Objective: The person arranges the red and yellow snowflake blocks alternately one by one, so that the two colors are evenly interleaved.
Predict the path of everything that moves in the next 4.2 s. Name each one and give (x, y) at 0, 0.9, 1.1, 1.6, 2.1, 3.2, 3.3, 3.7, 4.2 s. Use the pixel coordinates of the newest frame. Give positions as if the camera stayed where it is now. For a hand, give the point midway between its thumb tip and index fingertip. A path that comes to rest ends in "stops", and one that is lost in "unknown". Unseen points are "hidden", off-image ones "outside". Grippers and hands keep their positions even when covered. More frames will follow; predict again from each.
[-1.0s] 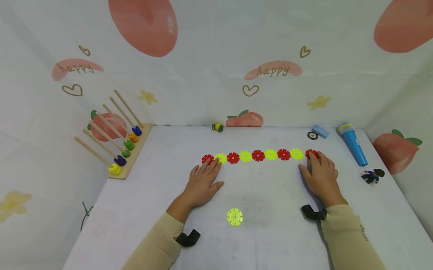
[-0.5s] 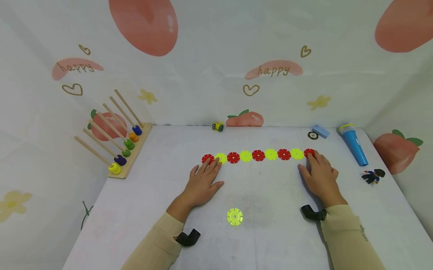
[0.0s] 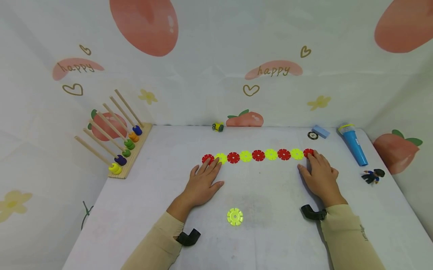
yellow snowflake block: (235, 217) (235, 217) (235, 217) (235, 217) (239, 219) (329, 155) (328, 154) (325, 154) (323, 154)
right hand: (303, 161) (303, 156) (298, 156) (241, 198) (235, 218) (336, 152) (334, 153) (318, 161) (315, 160)

